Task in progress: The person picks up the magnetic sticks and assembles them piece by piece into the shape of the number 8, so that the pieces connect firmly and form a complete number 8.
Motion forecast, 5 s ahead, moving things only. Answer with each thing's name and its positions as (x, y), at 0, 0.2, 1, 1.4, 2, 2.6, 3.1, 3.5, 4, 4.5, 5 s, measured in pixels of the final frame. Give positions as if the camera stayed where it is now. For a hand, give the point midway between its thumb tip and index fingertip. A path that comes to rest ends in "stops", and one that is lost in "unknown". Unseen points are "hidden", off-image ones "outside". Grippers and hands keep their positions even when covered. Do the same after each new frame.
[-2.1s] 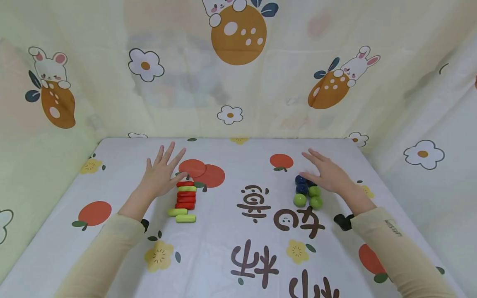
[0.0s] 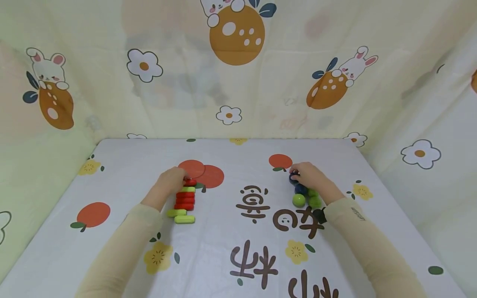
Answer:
red magnetic stick: (189, 183) (192, 182) (209, 181) (214, 181) (226, 180) (232, 177) (234, 177) (233, 177) (225, 179) stops
dark blue magnetic ball: (294, 177) (290, 176) (274, 178) (265, 179) (254, 177) (246, 177) (245, 177) (245, 178) (237, 178) stops
left hand: (196, 182) (199, 182) (214, 183) (219, 179) (231, 178) (238, 174) (240, 175) (239, 175) (231, 178) stops
right hand: (296, 175) (293, 175) (278, 176) (270, 176) (261, 174) (254, 173) (253, 173) (253, 173) (267, 169) (288, 167) (308, 167)

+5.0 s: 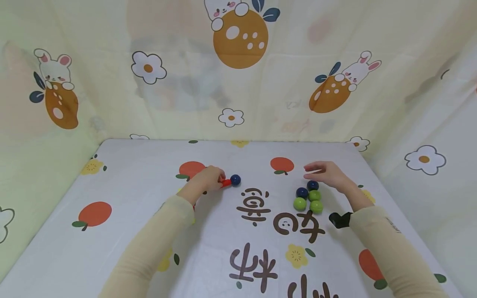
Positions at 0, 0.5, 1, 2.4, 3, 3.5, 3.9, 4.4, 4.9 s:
red magnetic stick: (224, 184) (223, 184) (223, 187) (239, 191) (241, 182) stops
dark blue magnetic ball: (313, 185) (313, 185) (312, 186) (297, 179) (285, 178) (273, 179) (263, 181) (254, 184) (254, 183)
right hand: (310, 171) (318, 176) (317, 180) (302, 174) (291, 175) (280, 176) (270, 178) (261, 180) (262, 180)

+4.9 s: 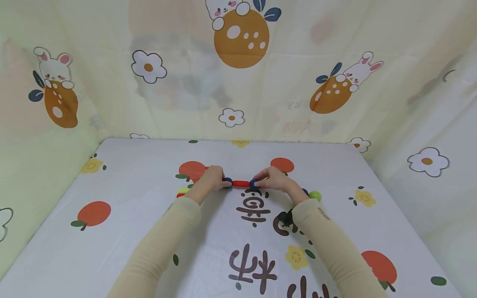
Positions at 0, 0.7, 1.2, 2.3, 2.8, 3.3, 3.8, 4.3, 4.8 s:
lime green magnetic stick: (183, 190) (183, 190) (183, 190) (183, 190) (192, 188) (197, 182) (208, 186) (216, 189) (225, 190)
left hand: (235, 182) (234, 180) (221, 177) (197, 188) (200, 187) (206, 182) (218, 186) (225, 190) (233, 192)

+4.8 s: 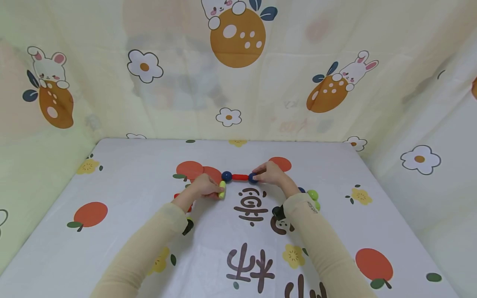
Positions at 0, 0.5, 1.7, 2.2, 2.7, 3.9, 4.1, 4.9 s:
left hand: (230, 192) (233, 190) (231, 180) (237, 174) stops
right hand: (260, 174) (260, 174) (261, 174) (260, 174) (261, 175) (298, 176) (303, 179) (302, 189)

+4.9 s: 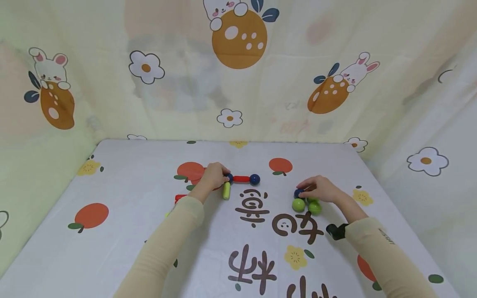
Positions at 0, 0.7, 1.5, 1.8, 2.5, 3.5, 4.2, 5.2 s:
dark blue magnetic ball: (299, 194) (292, 188) (271, 192) (263, 195) (244, 202) (227, 202) stops
right hand: (304, 190) (296, 185) (276, 189) (269, 191) (252, 198) (237, 199) (237, 199) (259, 173)

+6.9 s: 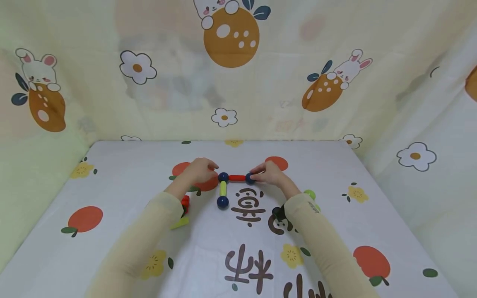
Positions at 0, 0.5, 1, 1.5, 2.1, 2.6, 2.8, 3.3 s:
red magnetic stick: (185, 199) (185, 199) (185, 199) (181, 198) (191, 191) (206, 189) (212, 189) (235, 196)
left hand: (226, 171) (203, 188) (190, 195) (188, 196) (197, 191) (212, 188) (219, 188) (240, 194)

